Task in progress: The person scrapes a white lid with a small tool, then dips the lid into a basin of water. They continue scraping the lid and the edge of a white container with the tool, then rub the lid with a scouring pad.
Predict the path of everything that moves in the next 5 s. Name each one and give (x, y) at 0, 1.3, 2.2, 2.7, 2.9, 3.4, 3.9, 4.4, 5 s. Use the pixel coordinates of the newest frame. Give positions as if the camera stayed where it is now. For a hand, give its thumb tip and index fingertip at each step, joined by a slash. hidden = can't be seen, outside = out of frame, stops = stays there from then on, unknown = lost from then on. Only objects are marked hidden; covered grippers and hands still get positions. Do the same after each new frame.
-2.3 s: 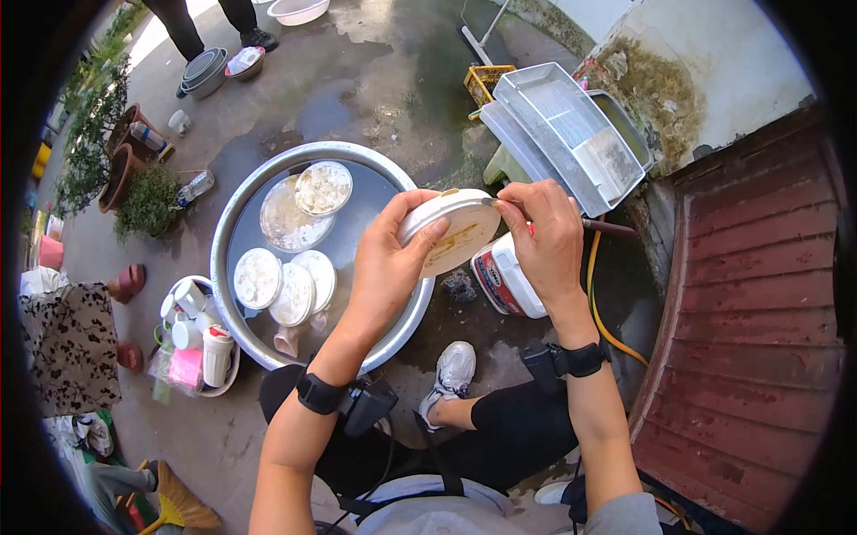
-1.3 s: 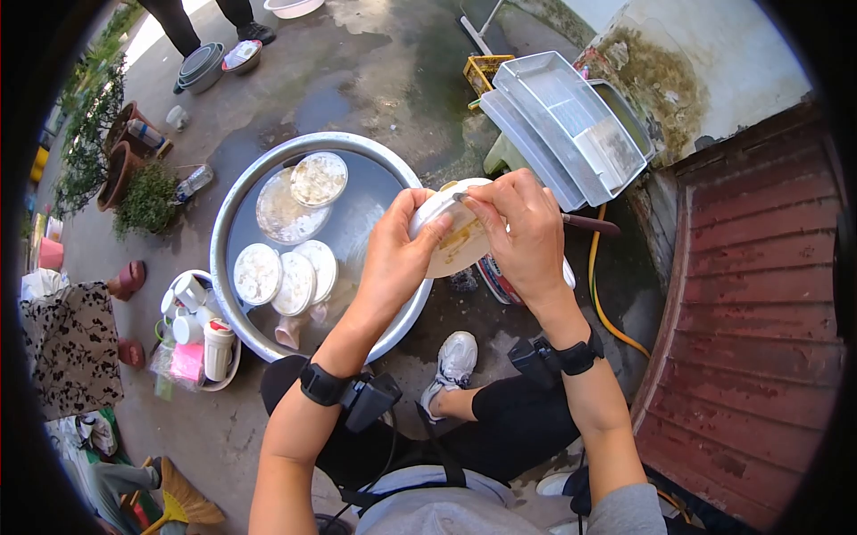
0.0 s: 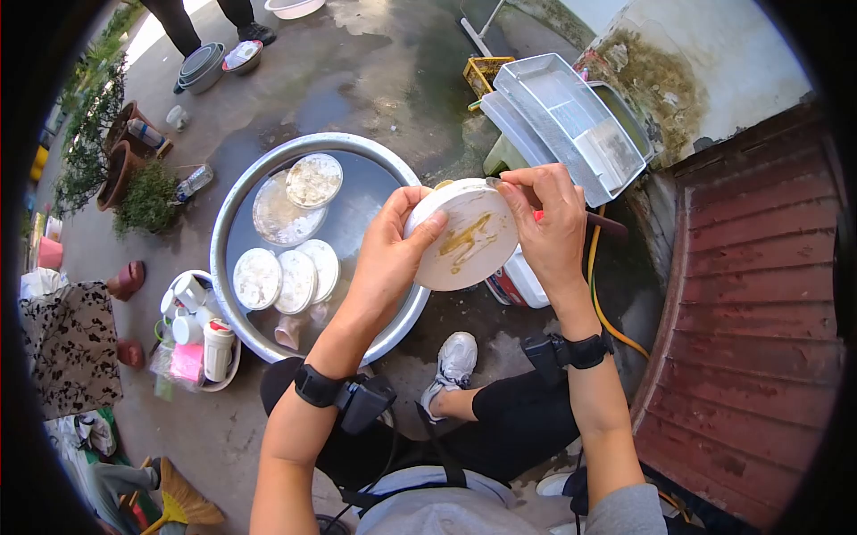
round white stained lid: (463, 234) (459, 240) (460, 240) (465, 224) (466, 216) (453, 208) (452, 206) (446, 207) (431, 202)
knife with dark red handle: (578, 214) (563, 195) (570, 207) (536, 194) (523, 190) (573, 200) (567, 231) (551, 240) (546, 243)
left hand: (446, 214)/(443, 200) (453, 220)/(449, 196) (450, 217)/(447, 196) (458, 233)/(450, 207) (456, 227)/(449, 217) (451, 224)/(443, 205) (451, 223)/(444, 206) (453, 231)/(447, 213) (443, 223)/(439, 203)
right hand: (502, 188)/(508, 181) (487, 202)/(493, 196) (481, 201)/(485, 188) (481, 217)/(496, 183) (490, 202)/(505, 167) (498, 197)/(496, 184) (485, 198)/(489, 185) (477, 195)/(483, 190) (475, 195)/(484, 193)

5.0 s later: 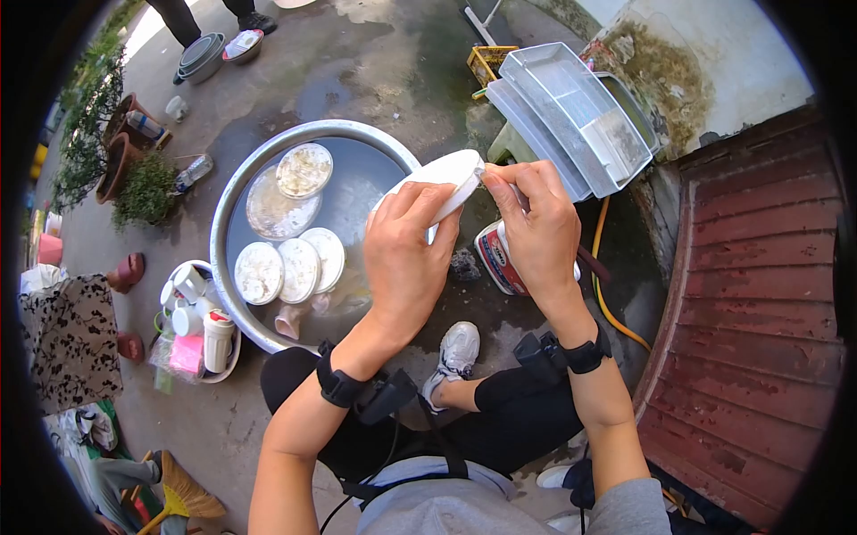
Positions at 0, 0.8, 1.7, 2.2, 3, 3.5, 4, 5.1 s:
round white stained lid: (437, 187) (444, 187) (444, 189) (441, 188) (445, 189) (454, 199) (457, 197) (451, 189)
left hand: (450, 209)/(445, 188) (452, 206)/(446, 185) (456, 210)/(449, 188) (451, 207)/(443, 185) (456, 212)/(447, 193) (463, 211)/(446, 206) stops
right hand: (483, 181)/(492, 179) (480, 180)/(489, 174) (468, 191)/(477, 175) (459, 197)/(466, 177) (478, 186)/(487, 170) (484, 181)/(487, 169) (490, 178)/(496, 167) (477, 190)/(483, 172)

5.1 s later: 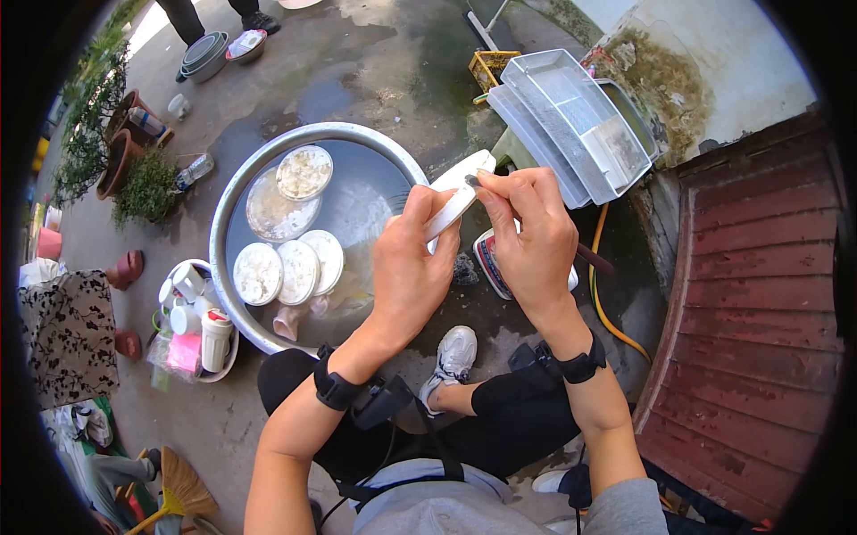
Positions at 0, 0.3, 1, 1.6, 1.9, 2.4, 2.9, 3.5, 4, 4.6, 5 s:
left hand: (459, 215)/(445, 213) (456, 213)/(447, 202) (471, 214)/(451, 202) (466, 219)/(457, 198) (465, 224)/(457, 201) (462, 221)/(452, 197) (458, 220)/(451, 196) (462, 220)/(452, 195) (458, 222)/(452, 197) (460, 225)/(456, 199) (457, 220)/(447, 198)
right hand: (479, 196)/(485, 178) (477, 196)/(485, 177) (515, 169)/(504, 154) (504, 182)/(511, 174) (495, 187)/(502, 181) (488, 191)/(494, 184) (484, 192)/(491, 188) (486, 190)/(493, 183) (478, 198)/(484, 189) (476, 199)/(480, 188) (465, 204)/(468, 191)

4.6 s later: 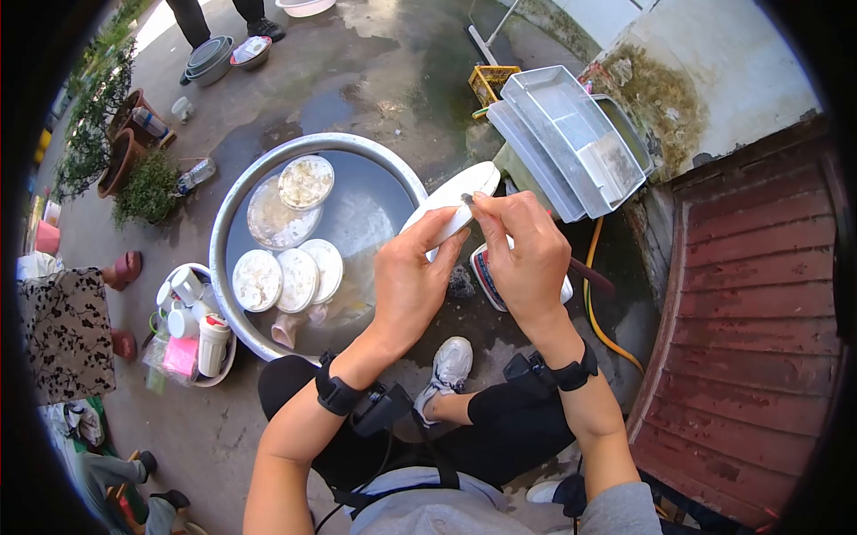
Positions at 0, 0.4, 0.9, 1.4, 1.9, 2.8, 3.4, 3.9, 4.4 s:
round white stained lid: (449, 202) (454, 199) (391, 200) (357, 242) (373, 254) (396, 222) (428, 203) (404, 204) (405, 217)
knife with dark red handle: (552, 249) (545, 248) (468, 241) (394, 297) (361, 226) stops
steel wool scouring pad: (461, 282) (461, 282) (461, 282) hidden hidden (447, 207) (471, 180) (390, 197) (414, 199)
left hand: (462, 237)/(458, 213) (459, 233)/(449, 211) (389, 216)/(381, 199) (360, 252)/(348, 243) (379, 266)/(368, 254) (391, 226)/(386, 218) (438, 210)/(429, 199) (428, 219)/(419, 202) (434, 234)/(426, 219)
right hand: (477, 213)/(481, 202) (467, 217)/(470, 205) (464, 227)/(459, 231) (397, 257)/(396, 251) (450, 236)/(454, 227) (454, 234)/(457, 211) (463, 198)/(451, 162) (441, 207)/(442, 181) (447, 195)/(451, 186)

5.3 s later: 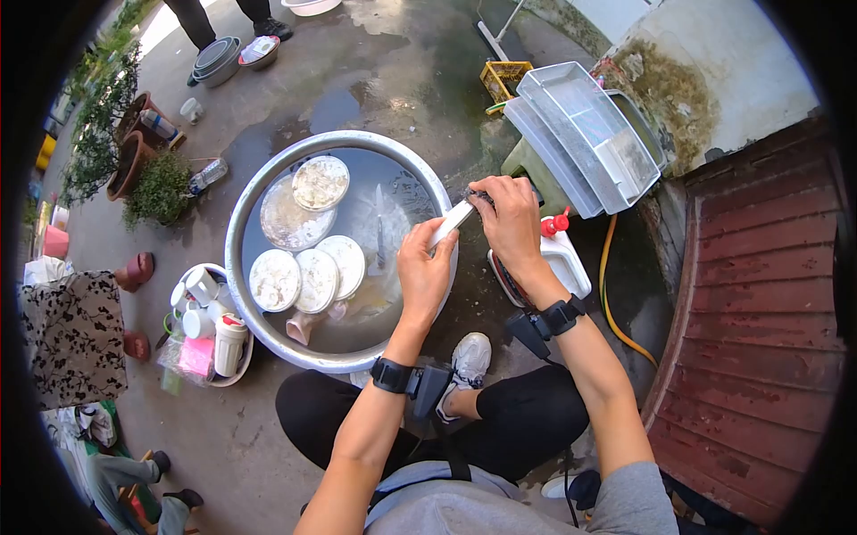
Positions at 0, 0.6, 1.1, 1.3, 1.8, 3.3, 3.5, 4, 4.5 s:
round white stained lid: (450, 221) (455, 226) (482, 200) (473, 197) (450, 215) (423, 217) (433, 222) (432, 218) (433, 208)
steel wool scouring pad: (478, 198) (492, 231) (503, 229) (498, 228) (495, 195) (436, 234) (470, 206) (477, 202) (489, 199)
left hand: (455, 236)/(446, 224) (447, 238)/(436, 222) (423, 236)/(428, 233) (486, 228)/(487, 212) (453, 228)/(441, 215) (444, 237)/(436, 227) (453, 242)/(445, 228) (454, 241)/(448, 229) (458, 242)/(461, 231)
right hand: (473, 199)/(476, 188) (482, 240)/(481, 221) (494, 223)/(503, 217) (490, 224)/(498, 214) (490, 201)/(496, 181) (449, 230)/(443, 223) (475, 209)/(473, 203) (479, 207)/(477, 201) (492, 204)/(490, 196)

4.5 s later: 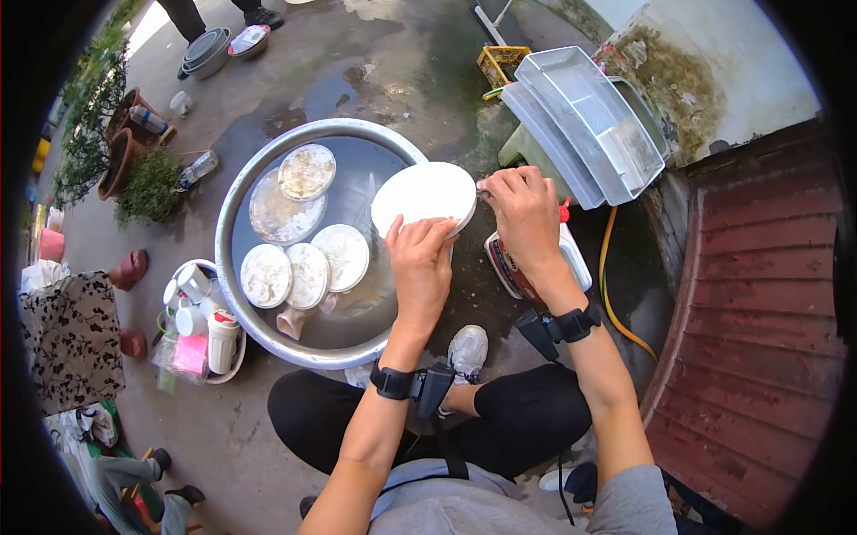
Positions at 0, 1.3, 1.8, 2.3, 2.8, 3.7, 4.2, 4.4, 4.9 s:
round white stained lid: (424, 201) (456, 229) (436, 229) (439, 217) (439, 206) (452, 221) (458, 227) (445, 225) (435, 229)
steel wool scouring pad: (485, 190) (491, 195) (451, 210) (445, 221) (444, 220) (502, 186) (486, 189) (470, 202) (450, 212)
left hand: (452, 237)/(454, 224) (452, 230)/(441, 231) (451, 228)/(442, 218) (445, 228)/(435, 221) (445, 228)/(433, 222) (440, 224)/(432, 217) (442, 221)/(436, 219) (450, 226)/(446, 214) (448, 230)/(440, 221)
right hand: (488, 196)/(486, 187) (487, 198)/(487, 184) (461, 215)/(455, 204) (454, 222)/(450, 215) (454, 221)/(446, 214) (498, 190)/(503, 178) (482, 196)/(482, 174) (470, 208)/(469, 191) (456, 213)/(453, 205)

